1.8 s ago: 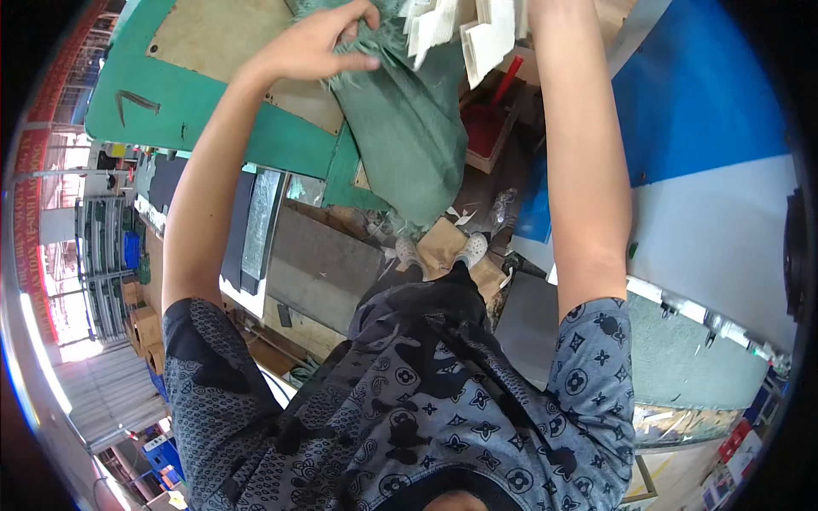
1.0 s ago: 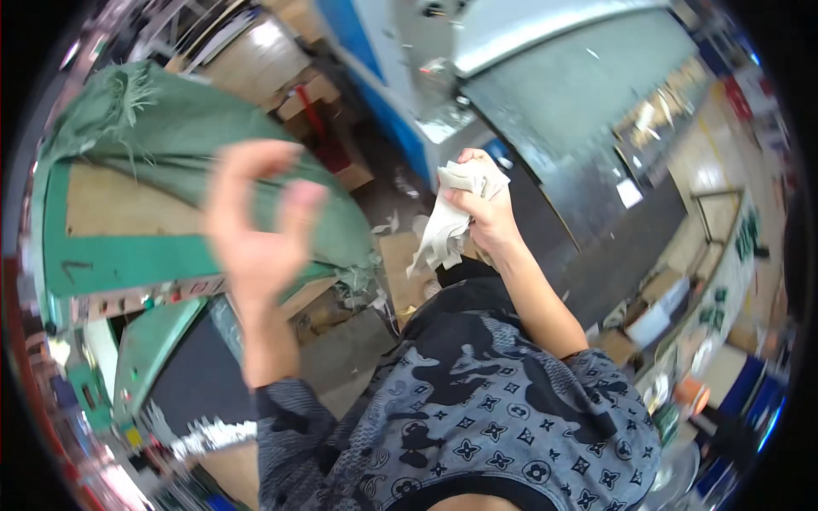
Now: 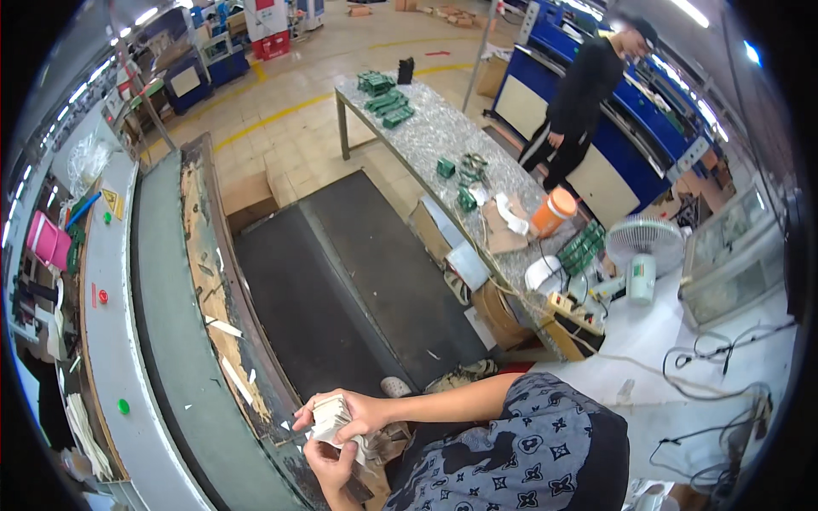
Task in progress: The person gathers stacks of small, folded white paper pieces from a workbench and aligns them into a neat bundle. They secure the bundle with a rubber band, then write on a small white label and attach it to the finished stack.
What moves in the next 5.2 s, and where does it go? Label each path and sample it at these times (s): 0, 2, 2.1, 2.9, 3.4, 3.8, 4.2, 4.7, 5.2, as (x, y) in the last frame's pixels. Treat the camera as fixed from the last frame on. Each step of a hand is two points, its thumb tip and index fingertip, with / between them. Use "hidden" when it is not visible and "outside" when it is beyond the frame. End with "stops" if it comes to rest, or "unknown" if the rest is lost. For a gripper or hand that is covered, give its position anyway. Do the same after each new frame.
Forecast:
bundle of off-white strips: (332, 422) (144, 304) (144, 305) (133, 329) (128, 331) (124, 329) (124, 332) (100, 331) (47, 343)
left hand: (348, 443)/(331, 423) (72, 433)/(72, 439) (71, 432)/(70, 436) (80, 434)/(74, 430) (86, 424)/(83, 422) (87, 422)/(91, 425) (74, 426)/(71, 422) unknown
right hand: (338, 442)/(305, 425) (143, 309)/(140, 310) (143, 309)/(140, 310) (134, 337)/(130, 332) (130, 340)/(126, 334) (126, 340)/(123, 335) (126, 344)/(123, 340) (100, 339)/(100, 337) (47, 354)/(47, 352)

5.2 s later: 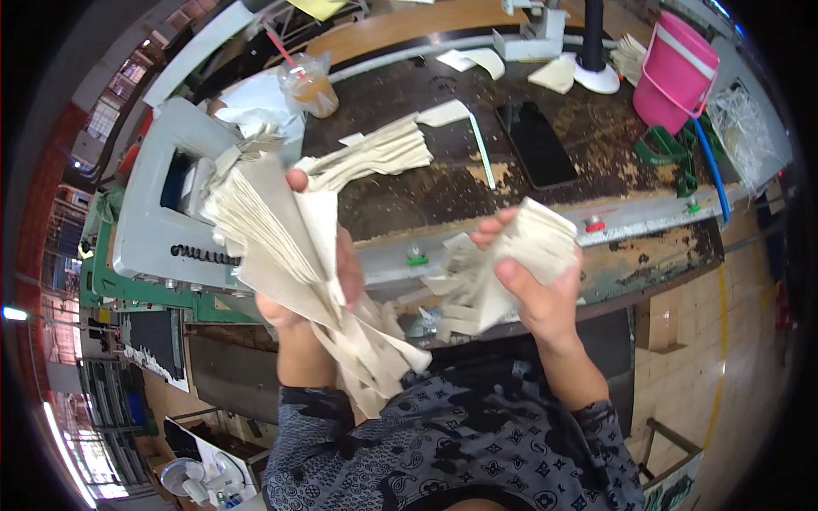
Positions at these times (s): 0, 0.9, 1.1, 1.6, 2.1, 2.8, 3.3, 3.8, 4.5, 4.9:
bundle of off-white strips: (514, 262) (497, 273) (490, 278) (467, 288) (456, 293) (467, 284) (478, 278) (481, 276) (507, 278) (511, 277)
stack of off-white strips: (300, 255) (457, 328) (435, 318) (412, 293) hidden hidden hidden hidden hidden hidden
left hand: (284, 289)/(297, 164) (457, 330)/(452, 297) (448, 325)/(442, 295) (425, 316)/(427, 272) (433, 320)/(433, 279) (437, 318)/(429, 274) (455, 308)/(453, 270) (475, 313)/(453, 246) (502, 312)/(491, 280) (494, 304)/(485, 288)
right hand: (490, 269)/(501, 213) (502, 308)/(484, 242) (485, 338)/(482, 245) (463, 320)/(478, 238) (460, 317)/(472, 244) (483, 292)/(507, 221) (475, 308)/(504, 230) (479, 310)/(505, 232) (520, 266)/(503, 243) (528, 257)/(503, 245)

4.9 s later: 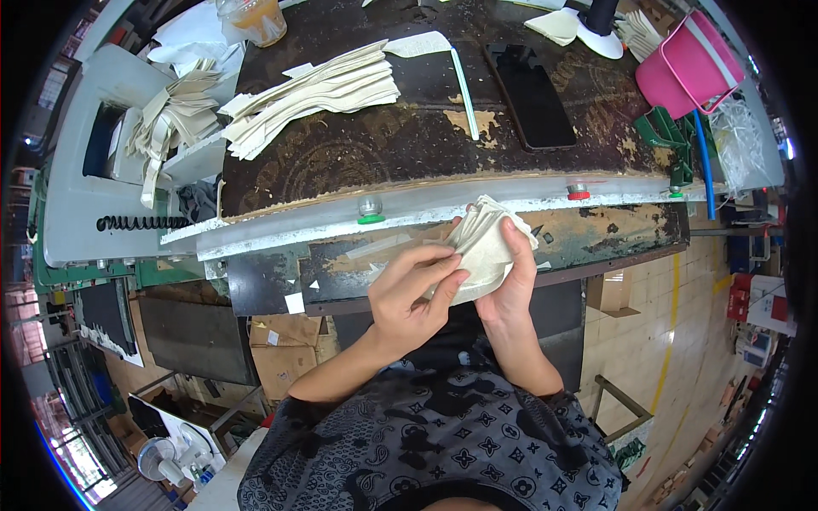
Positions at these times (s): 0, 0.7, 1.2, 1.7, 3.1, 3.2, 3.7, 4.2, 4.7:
bundle of off-white strips: (486, 245) (482, 248) (482, 243) (489, 244) (497, 240) (498, 239) (494, 258) (486, 262) (485, 279)
left hand: (465, 277)/(456, 259) (452, 268)/(443, 259) (453, 267)/(444, 260) (464, 293)/(469, 284) (477, 276)/(477, 263) (478, 274)/(476, 262) (485, 294)/(463, 211) (476, 330)/(459, 202) (349, 98)/(347, 65)
right hand: (507, 224)/(476, 205) (509, 234)/(486, 200) (524, 225)/(500, 196) (538, 225)/(507, 202) (533, 245)/(533, 207) (532, 252)/(538, 207) (483, 295)/(523, 200) (476, 286)/(490, 209) (491, 285)/(503, 216)

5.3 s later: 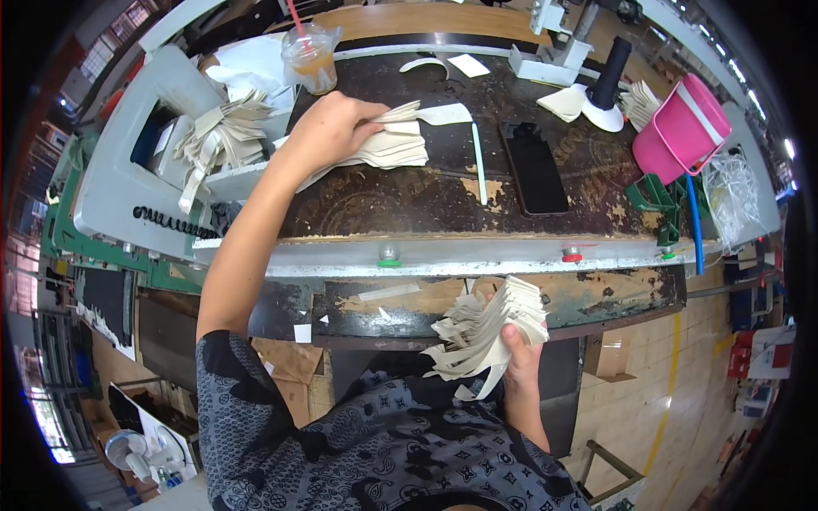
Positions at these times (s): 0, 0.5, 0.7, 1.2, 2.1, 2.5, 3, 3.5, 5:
bundle of off-white strips: (493, 327) (490, 327) (492, 329) (488, 329) (485, 302) (481, 297) (496, 303) (501, 314) (537, 301)
stack of off-white strips: (377, 144) (372, 149) (369, 154) (357, 171) (348, 285) (449, 412) (473, 365) (478, 369) hidden
single off-white strip: (422, 114) (422, 114) (422, 114) (422, 114) (422, 114) (422, 114) (422, 114) (422, 114) (513, 301)
left hand: (378, 129)/(384, 113) (386, 141)/(380, 134) (387, 153)/(389, 122) (382, 185)/(379, 158) (335, 289)/(317, 210) (436, 410)/(464, 357) (452, 360)/(460, 330) (456, 366)/(458, 334) (495, 317)/(510, 259)
right hand: (501, 327)/(513, 289) (503, 326)/(511, 288) (505, 326)/(512, 287) (500, 325)/(507, 290) (486, 293)/(505, 262) (478, 295)/(516, 256) (507, 349)/(529, 270) (522, 318)/(542, 270) (538, 312)/(553, 264)

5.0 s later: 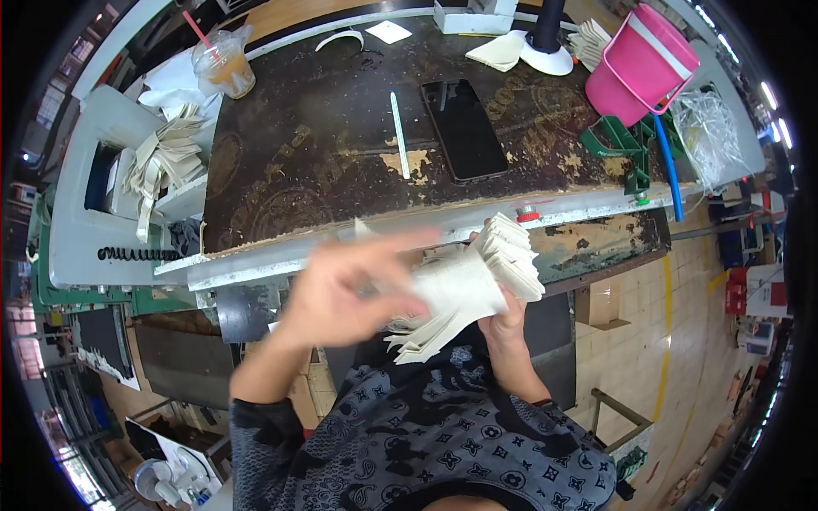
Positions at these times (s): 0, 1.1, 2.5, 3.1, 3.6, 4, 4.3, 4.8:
bundle of off-white strips: (488, 271) (478, 257) (401, 324) (425, 299) (469, 282) (494, 271) (517, 268) (527, 263)
single off-white strip: hidden hidden (248, 215) (144, 237) (345, 335) (507, 447) (529, 376) (538, 346)
left hand: (422, 303)/(430, 238) (490, 308)/(481, 310) (226, 218)/(225, 216) (120, 275)/(128, 243) (306, 401)/(334, 386) (474, 453)/(494, 454) (518, 385)/(523, 375) (524, 345)/(530, 336)
right hand: (488, 285)/(505, 227) (515, 271)/(506, 191) (414, 344)/(463, 289) (433, 322)/(487, 256) (459, 312)/(504, 206) (473, 314)/(510, 207) (493, 308)/(528, 209) (502, 300)/(535, 204)

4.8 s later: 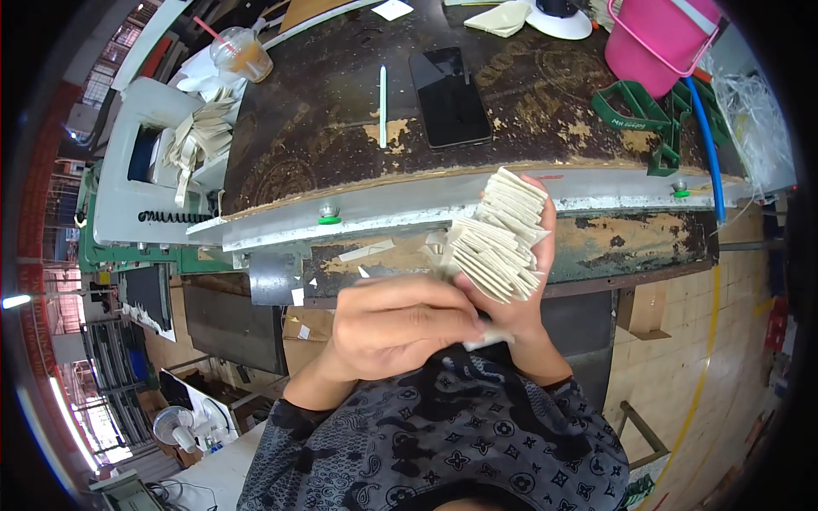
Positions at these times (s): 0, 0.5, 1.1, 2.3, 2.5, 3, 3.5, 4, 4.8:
bundle of off-white strips: (498, 240) (468, 250) (394, 245) (464, 308) (463, 293) (397, 260) (445, 271) (479, 291) (544, 281)
single off-white strip: (486, 339) (442, 318) hidden hidden hidden hidden hidden hidden hidden
single off-white strip: hidden hidden (221, 200) (221, 200) (222, 203) (265, 403) (427, 336) hidden hidden
left hand: (471, 335)/(475, 325) (452, 299)/(449, 281) (367, 292)/(356, 270) (228, 197)/(229, 178) (231, 213)/(231, 188) (277, 380)/(286, 375) (428, 325)/(411, 317) (465, 338)/(439, 301) (222, 175)/(220, 167)
right hand: (456, 279)/(521, 174) (465, 327)/(483, 183) (394, 292)/(445, 201) (455, 341)/(473, 329) (469, 335)/(484, 320) (380, 275)/(446, 197) (440, 317)/(460, 205) (466, 348)/(486, 218) (536, 297)/(592, 229)

